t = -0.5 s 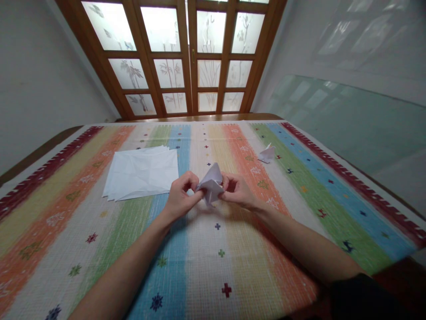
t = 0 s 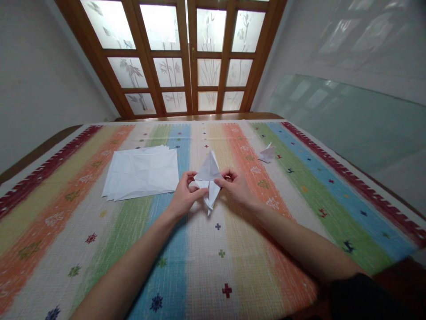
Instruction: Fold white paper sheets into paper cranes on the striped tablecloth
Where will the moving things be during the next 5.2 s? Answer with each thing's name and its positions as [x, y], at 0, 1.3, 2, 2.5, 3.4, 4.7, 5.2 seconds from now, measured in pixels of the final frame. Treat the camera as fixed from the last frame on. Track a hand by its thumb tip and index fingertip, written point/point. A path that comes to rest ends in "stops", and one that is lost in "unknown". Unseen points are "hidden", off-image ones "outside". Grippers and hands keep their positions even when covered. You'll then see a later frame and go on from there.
white origami paper (crane / creased sheet): [209, 180] [213, 175] [212, 186] [205, 185] [205, 191] [197, 174] [201, 181]
left hand: [208, 190]/[197, 177] [205, 186]/[203, 177] [199, 185]/[204, 192] [210, 195]/[203, 171] [198, 180]/[192, 182] [169, 168]/[170, 177] [179, 170]/[178, 180]
right hand: [213, 181]/[220, 181] [219, 174]/[220, 170] [218, 177]/[214, 179] [212, 188]/[216, 180] [211, 188]/[208, 188] [218, 181]/[221, 174] [217, 180]/[220, 186]

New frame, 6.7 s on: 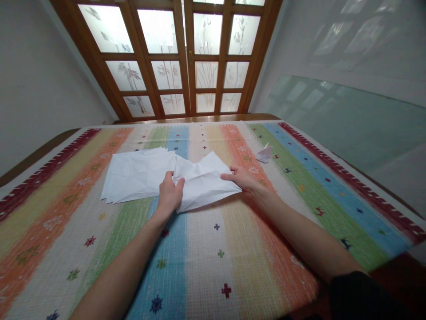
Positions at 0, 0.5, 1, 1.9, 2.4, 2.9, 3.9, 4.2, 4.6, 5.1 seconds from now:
white origami paper (crane / creased sheet): [202, 182] [209, 194] [211, 192] [211, 194] [190, 176] [143, 171] stops
white paper crane: [264, 156] [264, 156] [264, 156] [264, 156] [264, 156] [251, 156] [202, 171] [199, 176] [210, 176] [203, 178]
left hand: [183, 179]/[179, 175] [191, 190]/[186, 179] [190, 187]/[189, 176] [187, 189]/[185, 185] [166, 168]/[163, 163] [152, 165]/[143, 155] [206, 178]/[196, 171] [201, 178]/[195, 177] [213, 187]/[209, 181] [208, 183]/[204, 185]
right hand: [219, 179]/[221, 174] [196, 188]/[197, 168] [216, 162]/[219, 165] [201, 208]/[203, 182] [242, 164]/[249, 149] [250, 159]/[245, 158] [209, 177]/[210, 170] [208, 182]/[208, 174] [205, 183]/[211, 173] [205, 188]/[205, 180]

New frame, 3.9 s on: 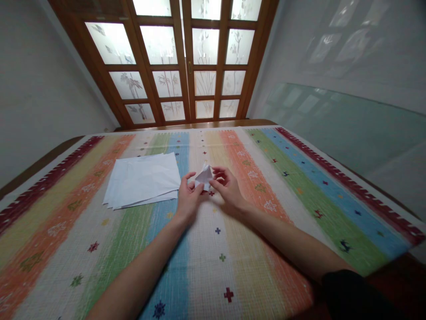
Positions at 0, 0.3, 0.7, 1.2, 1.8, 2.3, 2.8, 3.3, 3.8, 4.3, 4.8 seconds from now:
white paper crane: [204, 176] [201, 181] [211, 180] [205, 182] [205, 186] [203, 187] [204, 182] [204, 182] [209, 185] [204, 189] [209, 194]
left hand: [207, 183]/[197, 176] [202, 183]/[196, 182] [214, 191]/[210, 185] [209, 187]/[205, 190] [205, 192]/[198, 182] [207, 192]/[203, 181] [206, 187]/[202, 197] [206, 187]/[200, 181] [211, 192]/[205, 189] [203, 186]/[196, 178] [209, 191]/[197, 195]
right hand: [210, 181]/[211, 175] [209, 187]/[209, 179] [206, 188]/[212, 178] [206, 193]/[206, 184] [209, 190]/[214, 178] [208, 188]/[212, 185] [211, 183]/[214, 186] [210, 186]/[210, 187] [210, 190]/[218, 193] [209, 188]/[213, 182] [207, 191]/[213, 190]

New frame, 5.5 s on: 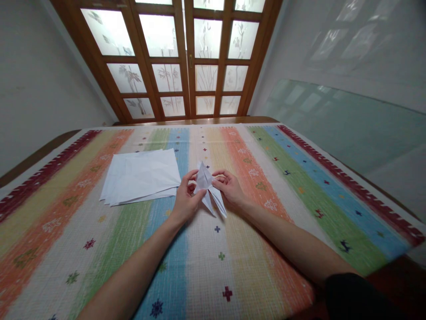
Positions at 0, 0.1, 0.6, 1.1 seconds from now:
left hand: [207, 191]/[201, 175] [207, 191]/[203, 180] [202, 193]/[204, 182] [206, 191]/[198, 187]
right hand: [211, 183]/[213, 177] [211, 183]/[213, 177] [211, 188]/[211, 190] [207, 190]/[215, 184]

